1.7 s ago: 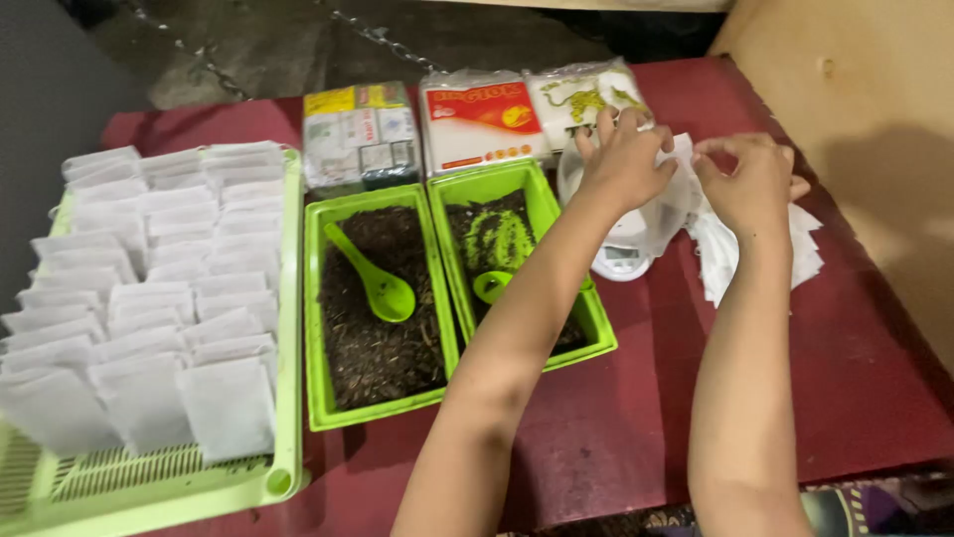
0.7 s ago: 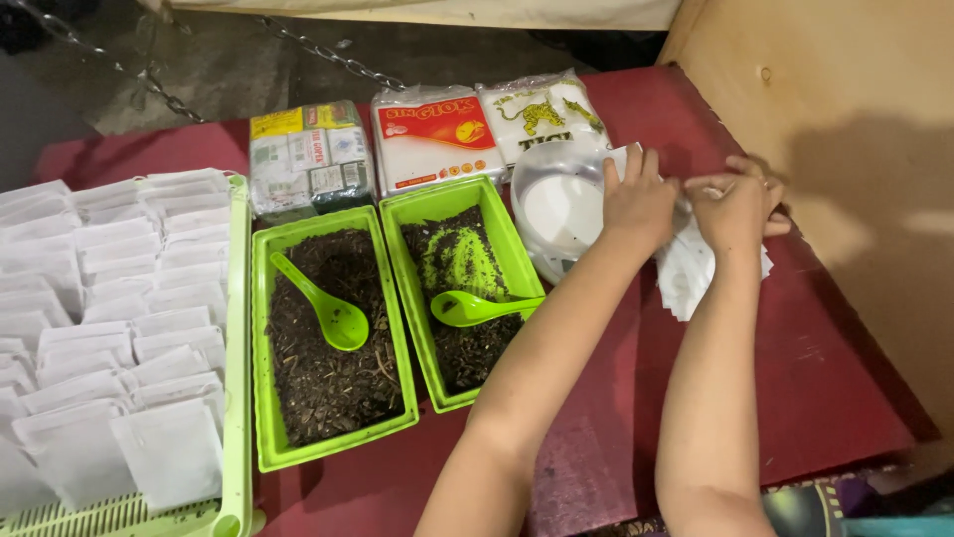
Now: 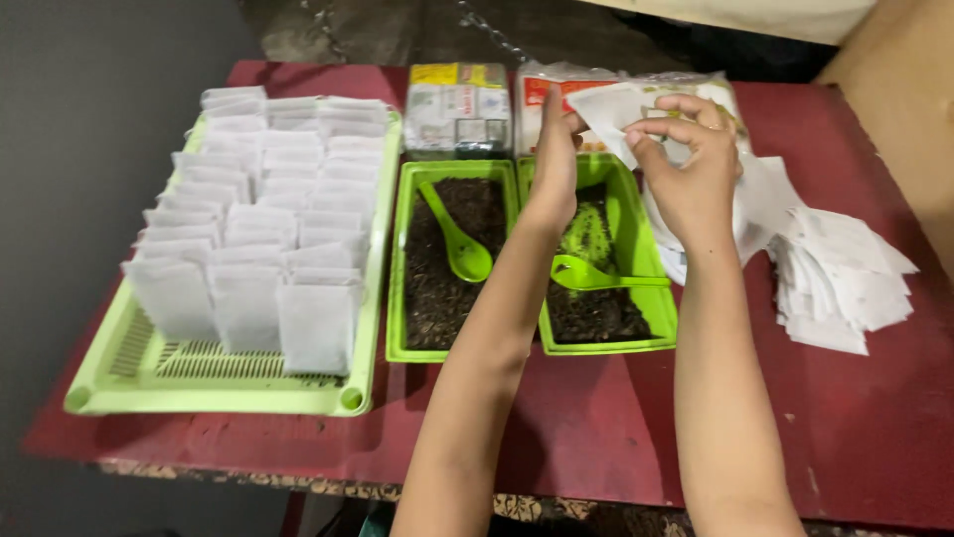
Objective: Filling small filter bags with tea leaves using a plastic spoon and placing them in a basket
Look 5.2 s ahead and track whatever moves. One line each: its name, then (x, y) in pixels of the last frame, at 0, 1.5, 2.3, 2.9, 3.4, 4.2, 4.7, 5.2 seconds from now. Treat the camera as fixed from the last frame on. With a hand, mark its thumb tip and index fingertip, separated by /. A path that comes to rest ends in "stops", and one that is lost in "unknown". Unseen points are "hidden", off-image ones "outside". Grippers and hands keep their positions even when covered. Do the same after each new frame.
white filter bag: (614, 119) (551, 208) (565, 216) (547, 200) (551, 201) (553, 202) (558, 183) (566, 182)
left hand: (553, 90)/(615, 106) (533, 176)/(529, 184) (549, 193)/(546, 191) (540, 184)/(541, 192) (521, 185)/(520, 185) (524, 186)/(519, 192) (589, 233)/(563, 148) (583, 249)/(577, 170)
right hand: (636, 135)/(632, 130) (577, 179)/(577, 173) (569, 176)/(570, 170) (556, 189)/(548, 177) (588, 166)/(592, 157) (586, 174)/(591, 159) (582, 166)/(584, 155) (593, 169)/(593, 150)

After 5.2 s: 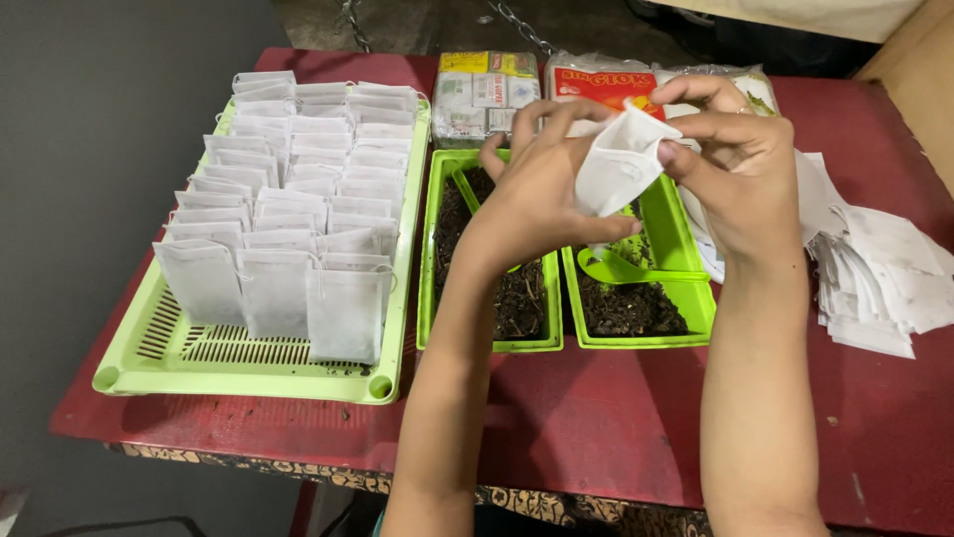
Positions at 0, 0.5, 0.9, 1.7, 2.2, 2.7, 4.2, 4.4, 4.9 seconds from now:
white filter bag: (620, 163) (609, 162) (589, 159) (589, 162) (588, 167) (590, 170) (593, 176) stops
green plastic spoon: (634, 272) (634, 272) (634, 272) (634, 272) (632, 270) (640, 241) (628, 258) (631, 250) (649, 221)
left hand: (634, 234)/(629, 152) (581, 215)/(579, 188) (543, 198)/(547, 184) (536, 194)/(546, 176) (535, 197)/(547, 181) (537, 198)/(549, 184) (542, 206)/(553, 191) (548, 204)/(553, 197) (551, 198)/(553, 204)
right hand: (655, 148)/(655, 127) (650, 147)/(650, 130) (681, 209)/(678, 191) (657, 261)/(659, 241) (655, 291)/(656, 281) (659, 227)/(661, 223) (650, 259)/(634, 246) (658, 236)/(646, 231) (677, 196)/(673, 197)

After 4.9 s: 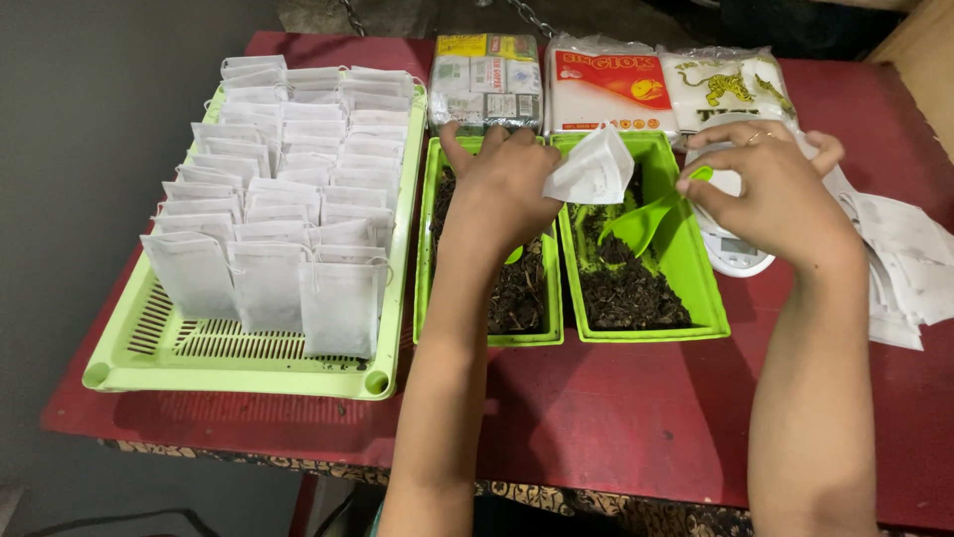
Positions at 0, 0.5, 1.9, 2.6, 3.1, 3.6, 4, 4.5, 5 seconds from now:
white filter bag: (590, 170) (570, 178) (581, 147) (584, 149) (584, 152) stops
green plastic spoon: (654, 213) (705, 153) (733, 92) (649, 153) (647, 154) (636, 152) (627, 222) (644, 161) (640, 165)
left hand: (551, 189)/(554, 195) (537, 183)/(521, 205) (578, 182)/(541, 172) (576, 182)/(541, 183) (570, 183)/(542, 186) (566, 195)/(546, 175) (574, 190)/(544, 186) (567, 199)/(543, 195) (562, 201)/(547, 183)
right hand: (683, 186)/(678, 186) (788, 109)/(783, 117) (808, 78)/(803, 76) (663, 159)/(676, 157) (676, 175)/(688, 175) (644, 195)/(642, 188) (663, 222)/(658, 213) (663, 191)/(675, 184) (651, 206)/(666, 200)

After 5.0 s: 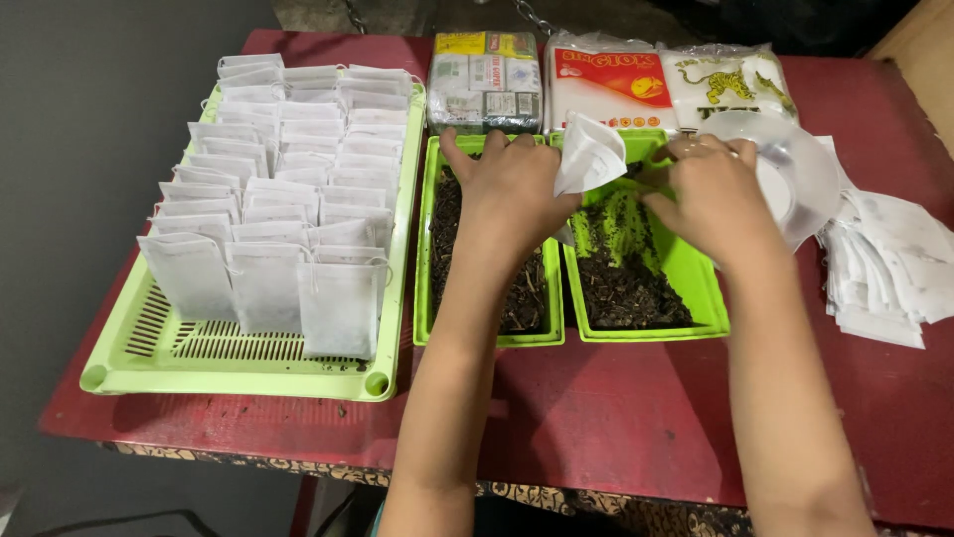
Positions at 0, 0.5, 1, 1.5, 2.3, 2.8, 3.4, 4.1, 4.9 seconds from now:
white filter bag: (587, 158) (588, 162) (588, 165) (588, 167) (586, 186) (601, 202) (597, 200) (589, 192) (607, 170)
green plastic spoon: (641, 164) (658, 162) (650, 210) (656, 260) (693, 195) (707, 156) (690, 132) (657, 238) (643, 262)
left hand: (563, 201)/(548, 183) (570, 200)/(548, 204) (574, 206)/(548, 205) (573, 204)/(550, 199) (558, 214)/(543, 222) (580, 235)/(560, 240) (600, 232)/(557, 228) (578, 226)/(551, 235) (603, 212)/(572, 193)
right hand: (652, 205)/(667, 199) (684, 172)/(683, 162) (692, 210)/(684, 198) (690, 245)/(683, 243) (748, 144)/(741, 146) (796, 111)/(782, 120) (784, 127)/(758, 113) (687, 195)/(706, 224) (611, 195)/(623, 181)

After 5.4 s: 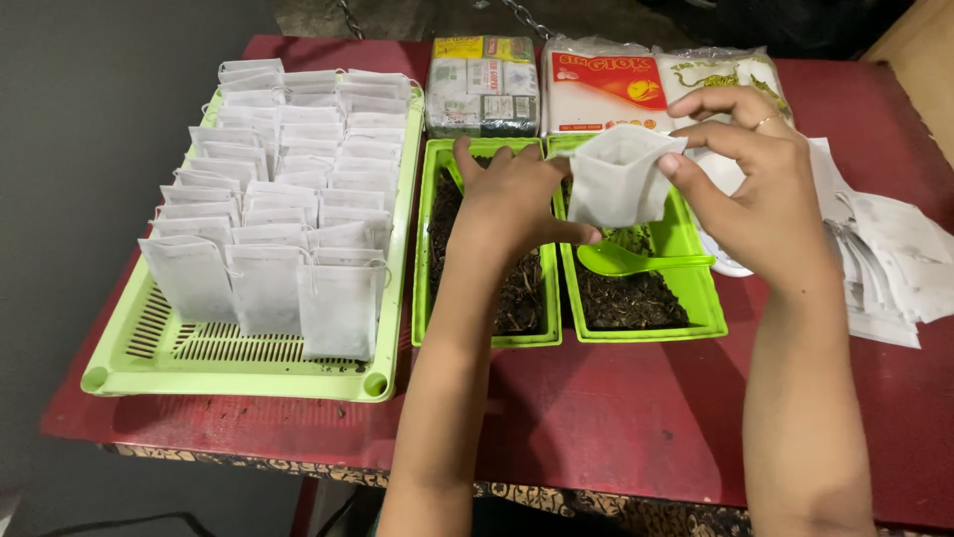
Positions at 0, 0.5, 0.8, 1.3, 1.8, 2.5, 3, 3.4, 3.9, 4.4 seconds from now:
white filter bag: (620, 179) (633, 160) (659, 136) (667, 132) (640, 138) (662, 129) (652, 126) (666, 161) (657, 155) (664, 152)
left hand: (603, 244)/(578, 171) (607, 206)/(607, 196) (605, 204)/(588, 190) (612, 197)/(604, 206) (613, 198)/(589, 192) (639, 200)/(601, 187) (604, 183)/(583, 186) (615, 202)/(585, 201) (631, 223)/(618, 193) (637, 188)/(607, 205)
right hand: (663, 152)/(670, 153) (632, 215)/(633, 192) (638, 188)/(638, 174) (631, 195)/(613, 173) (623, 209)/(611, 187) (633, 193)/(632, 187) (639, 207)/(630, 186) (643, 175)/(652, 133) (629, 188)/(640, 148) (653, 166)/(649, 140)

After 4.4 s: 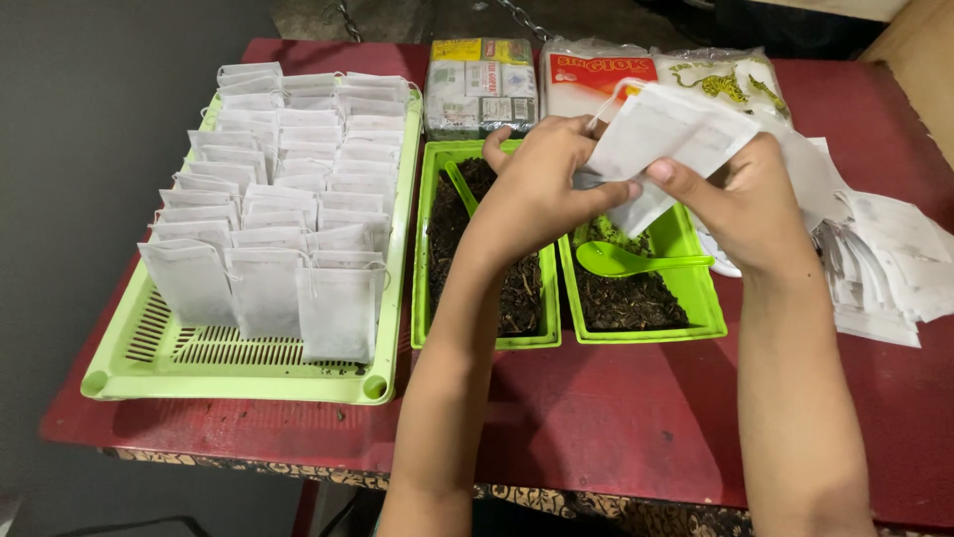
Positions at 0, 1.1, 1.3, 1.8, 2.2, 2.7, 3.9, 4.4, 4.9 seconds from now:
white filter bag: (662, 152) (641, 184) (635, 202) (636, 185) (629, 189) (627, 190) (654, 183) (620, 176) (620, 174)
left hand: (635, 188)/(605, 205) (624, 160)/(622, 152) (629, 172)/(625, 158) (644, 182)/(636, 150) (628, 152)/(621, 153) (633, 163)/(620, 152) (629, 240)/(612, 210) (588, 222)/(555, 200) (588, 223)/(555, 198)
right hand: (651, 166)/(646, 140) (716, 132)/(655, 135) (671, 165)/(648, 147) (657, 160)/(663, 146) (664, 155)/(670, 139) (657, 164)/(663, 150) (704, 167)/(703, 137) (669, 273)/(665, 249) (682, 263)/(676, 261)

